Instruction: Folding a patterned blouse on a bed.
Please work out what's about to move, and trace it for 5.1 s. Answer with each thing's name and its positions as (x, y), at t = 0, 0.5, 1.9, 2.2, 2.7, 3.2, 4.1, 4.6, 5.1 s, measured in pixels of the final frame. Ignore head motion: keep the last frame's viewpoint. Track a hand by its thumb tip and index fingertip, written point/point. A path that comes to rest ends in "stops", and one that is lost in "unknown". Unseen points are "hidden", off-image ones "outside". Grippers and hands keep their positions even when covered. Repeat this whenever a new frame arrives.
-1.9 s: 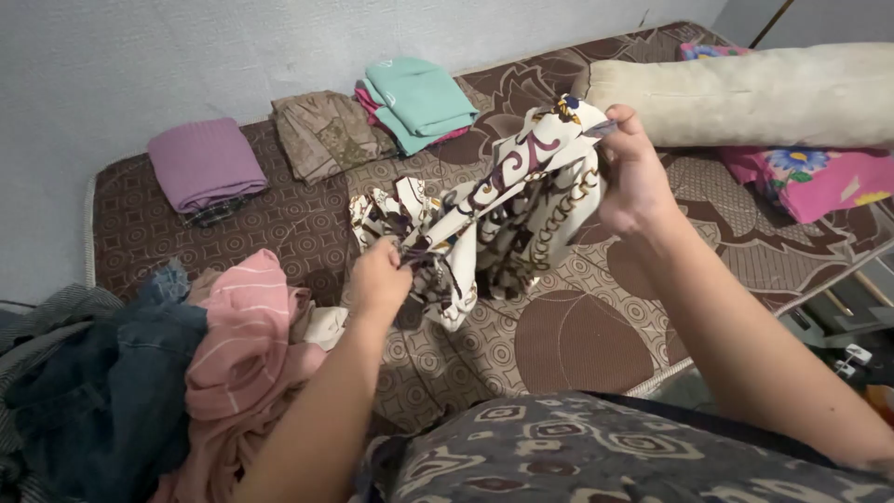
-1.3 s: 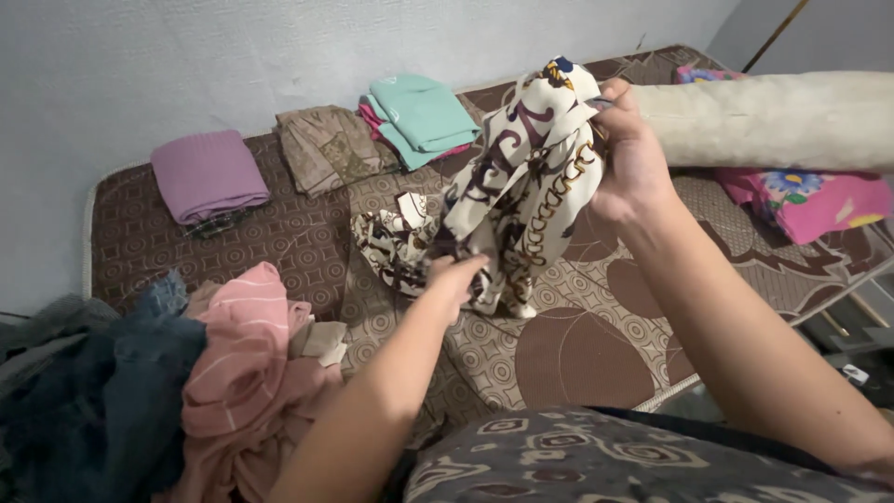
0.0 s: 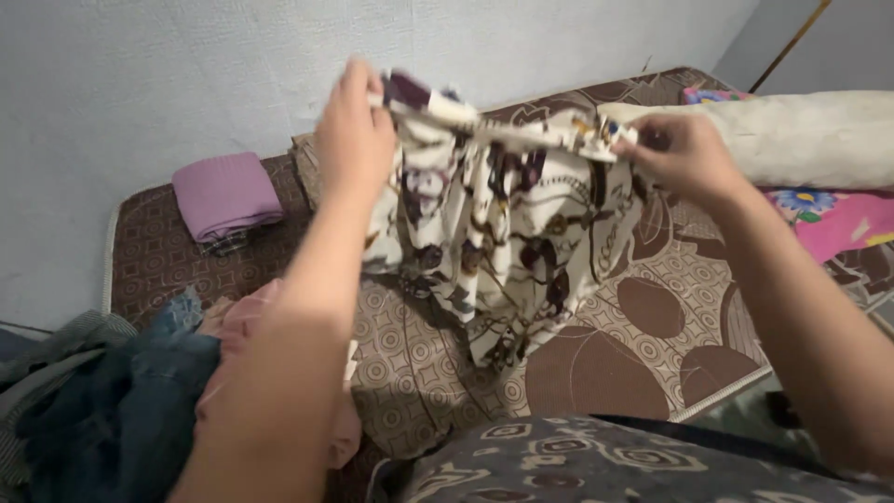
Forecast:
white chain-patterned blouse: (496, 217) (478, 105) (487, 209) (501, 178) (496, 162) (493, 172) (493, 231) (478, 265) (521, 222)
left hand: (381, 106)/(380, 94) outside (504, 160)/(473, 123) (439, 187)/(433, 170) (419, 85)/(424, 89) (398, 39)/(403, 48) (509, 146)/(494, 109) (520, 145)/(522, 138) (492, 239)/(484, 203)
right hand: (619, 150)/(622, 141) outside (513, 65)/(500, 47) (581, 19)/outside (635, 43)/(639, 72) (622, 54)/(626, 84) (578, 86)/(555, 99) (541, 143)/(521, 125) (565, 73)/(564, 80)

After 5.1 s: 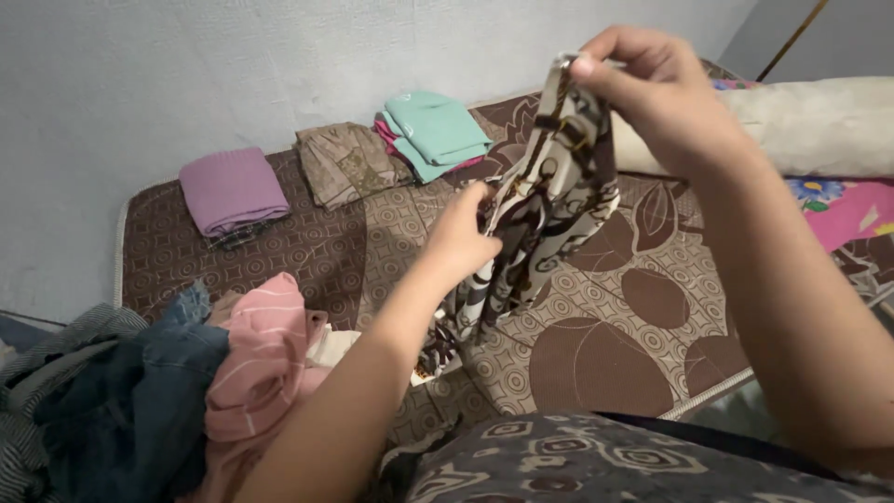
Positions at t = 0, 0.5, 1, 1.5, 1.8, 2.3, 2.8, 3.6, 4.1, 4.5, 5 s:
white chain-patterned blouse: (531, 224) (545, 225) (517, 247) (512, 257) (512, 261) (511, 266) (506, 276) (506, 276) (501, 277) (507, 270) (503, 263)
left hand: (501, 240)/(492, 203) (475, 200)/(472, 191) (528, 134)/(541, 133) (531, 143)/(521, 142) (535, 149)/(515, 142) (534, 160)/(526, 156) (535, 175)/(523, 173) (533, 173)/(530, 171) (534, 183)/(534, 177) (525, 164)/(529, 167) (530, 167)/(523, 182)
right hand: (577, 74)/(576, 80) (656, 51)/(646, 50) (581, 109)/(572, 118) (547, 140)/(541, 149) (547, 148)/(540, 156) (547, 163)/(545, 173) (545, 174)/(542, 185) (548, 179)/(547, 190) (555, 182)/(547, 193) (545, 180)/(539, 180) (553, 148)/(550, 157)

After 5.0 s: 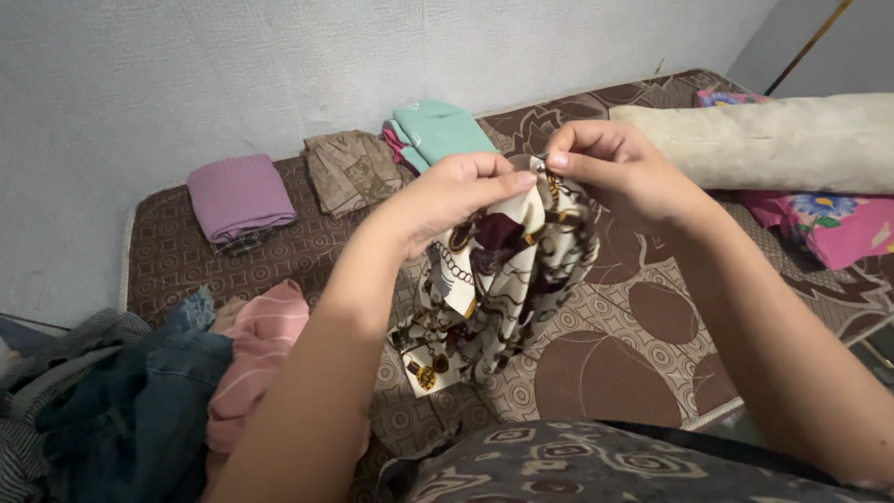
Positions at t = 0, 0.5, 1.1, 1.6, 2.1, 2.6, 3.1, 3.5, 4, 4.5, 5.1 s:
white chain-patterned blouse: (503, 272) (510, 290) (500, 279) (494, 276) (505, 254) (548, 241) (530, 259) (505, 256) (455, 202) (436, 206) (422, 200)
left hand: (531, 179)/(524, 194) (526, 184)/(514, 201) (438, 171)/(432, 155) (482, 128)/(487, 141) (437, 140)/(439, 127) (316, 113)/(311, 106) (535, 126)/(535, 141) (501, 82)/(495, 119) outside outside outside
right hand: (553, 161)/(550, 169) (548, 190)/(547, 202) (571, 186)/(570, 191) (533, 215)/(521, 221) (558, 132)/(544, 141) (668, 78)/(645, 95) (636, 74)/(595, 93) (593, 130)/(566, 139) (519, 218)/(515, 177) (542, 177)/(554, 171) (478, 245)/(458, 175)

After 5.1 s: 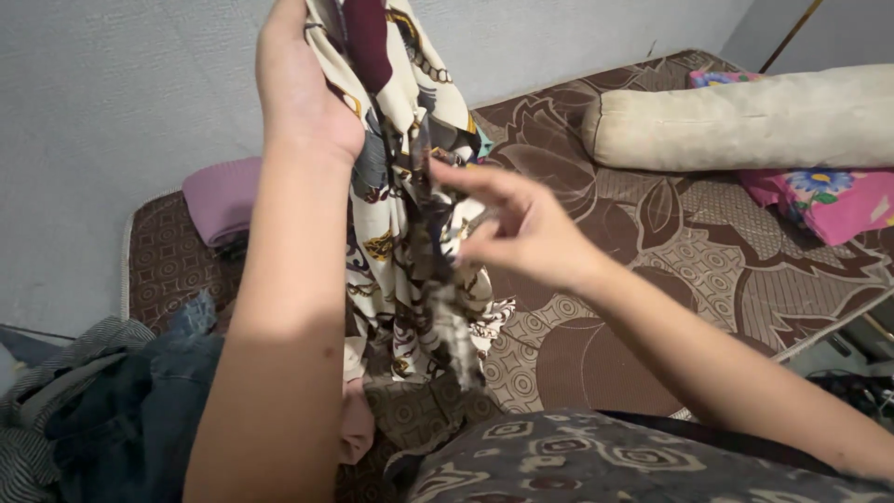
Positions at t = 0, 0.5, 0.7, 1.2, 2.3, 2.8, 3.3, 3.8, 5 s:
white chain-patterned blouse: (408, 203) (411, 199) (415, 198) (427, 200) (474, 217) (493, 253) (480, 243) (500, 225) (481, 232)
left hand: outside outside outside outside (306, 62)/(349, 35) (474, 135)/(474, 147) (416, 94)/(442, 127) (443, 204)/(441, 209) (359, 65)/(370, 55)
right hand: (464, 244)/(442, 175) (499, 233)/(497, 221) (442, 277)/(447, 209) (573, 108)/(581, 99) (588, 98)/(568, 104) (557, 111)/(530, 146) (499, 122)/(491, 157) (573, 8)/(549, 37) (598, 161)/(589, 139)

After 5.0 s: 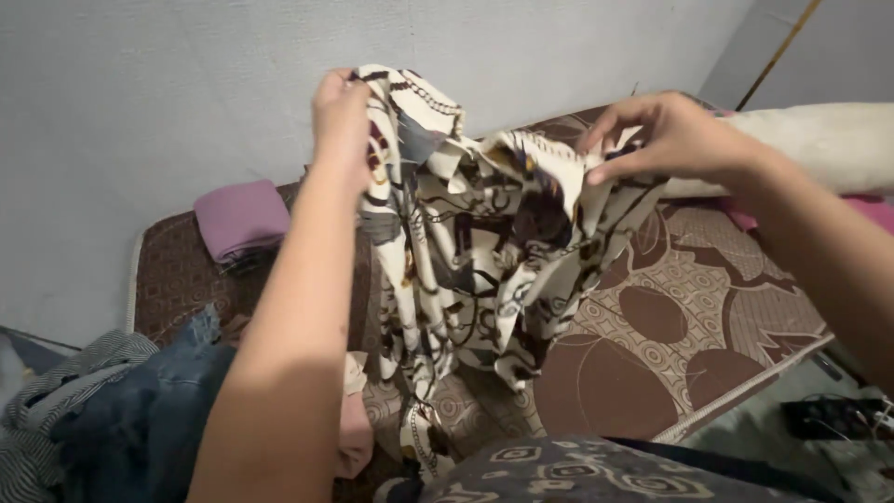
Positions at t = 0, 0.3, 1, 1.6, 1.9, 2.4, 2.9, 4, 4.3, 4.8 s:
white chain-patterned blouse: (482, 245) (496, 222) (536, 235) (591, 205) (626, 179) (582, 209) (542, 171) (588, 197) (592, 192) (596, 221)
left hand: (369, 86)/(380, 77) (356, 69)/(361, 53) (396, 109)/(403, 94) (440, 88)/(432, 76) (529, 76)/(520, 70) (527, 17)/(511, 39) (395, 25)/(407, 35) (587, 28)/outside outside (583, 78)/(581, 27)
right hand: (595, 177)/(586, 157) (670, 93)/(658, 100) (680, 82)/(673, 81) (739, 13)/(733, 21) outside (633, 11)/(621, 30) outside (642, 22)/outside (630, 40)/outside (600, 90)/(597, 97)

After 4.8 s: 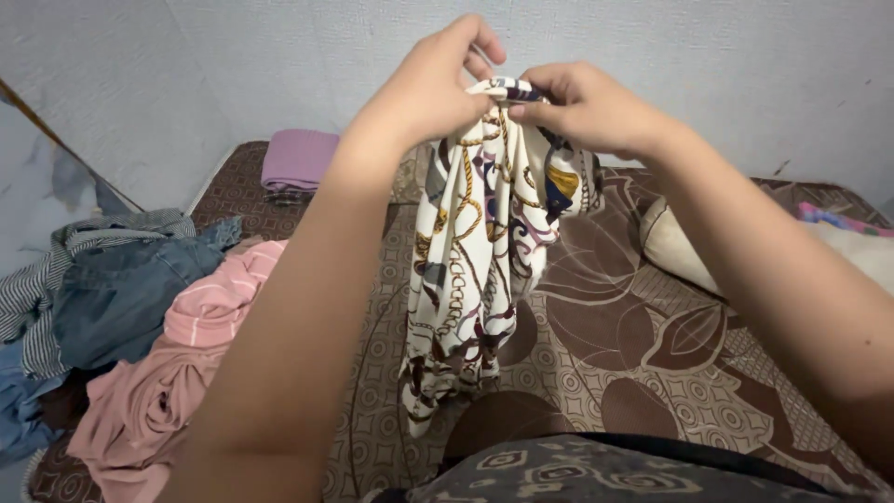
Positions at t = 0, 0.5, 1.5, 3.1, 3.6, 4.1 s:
white chain-patterned blouse: (482, 238) (517, 239) (549, 208) (540, 351) (704, 232) (475, 306)
left hand: (491, 99)/(496, 53) (473, 176)/(491, 176) (496, 164)/(505, 154) (486, 366)/(466, 344) (691, 103)/(689, 89) (372, 318)/(366, 323)
right hand: (512, 116)/(516, 125) (515, 98)/(519, 120) (589, 38)/(586, 54) (666, 310)/(652, 291) unknown

